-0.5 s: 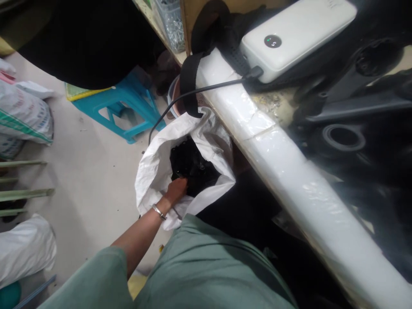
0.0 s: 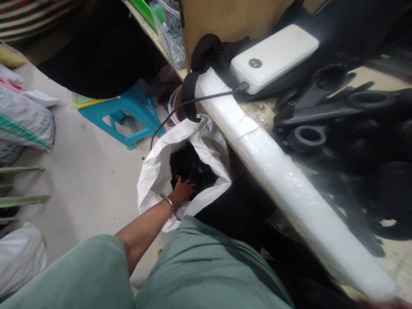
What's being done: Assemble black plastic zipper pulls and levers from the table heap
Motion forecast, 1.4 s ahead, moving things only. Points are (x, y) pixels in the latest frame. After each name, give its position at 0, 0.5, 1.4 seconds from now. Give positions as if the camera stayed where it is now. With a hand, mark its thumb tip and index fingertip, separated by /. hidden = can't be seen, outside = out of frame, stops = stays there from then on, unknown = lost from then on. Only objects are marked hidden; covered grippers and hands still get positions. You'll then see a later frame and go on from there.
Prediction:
left hand: (195, 197)/(195, 190) (225, 213)/(211, 226) unknown

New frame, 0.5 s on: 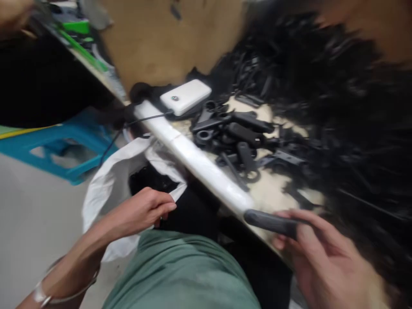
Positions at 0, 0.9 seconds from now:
black plastic lever with ring end: (274, 223) (309, 242)
left hand: (179, 203)/(170, 219) (328, 242)/(326, 226)
right hand: (299, 226)/(294, 215) (311, 260)/(288, 238)

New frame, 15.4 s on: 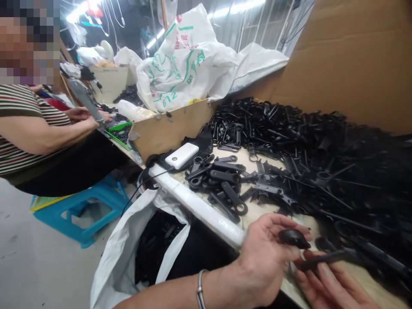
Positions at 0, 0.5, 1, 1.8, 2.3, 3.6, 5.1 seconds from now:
black plastic lever with ring end: (294, 238) (305, 256) (301, 224) (293, 225) (303, 231) (273, 195) hidden
flat black plastic lever half: hidden hidden (338, 257) (305, 221) (313, 228) (276, 195) hidden
left hand: (315, 263)/(297, 227) (343, 290)/(332, 246) (314, 237)/(319, 224) (307, 235)/(310, 211) (311, 242)/(320, 223) (261, 204)/(269, 192) outside

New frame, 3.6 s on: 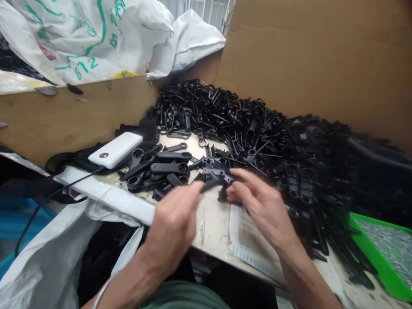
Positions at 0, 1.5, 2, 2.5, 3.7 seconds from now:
black plastic lever with ring end: hidden hidden hidden (281, 212) (253, 230)
flat black plastic lever half: hidden (331, 236) (328, 236) (326, 235) (262, 219)
left hand: (199, 196)/(207, 182) (311, 182)/(317, 188) (321, 191)/(314, 193) (312, 196)/(298, 198) (263, 214)/(276, 204)
right hand: (232, 182)/(227, 172) (360, 245)/(343, 229) unknown

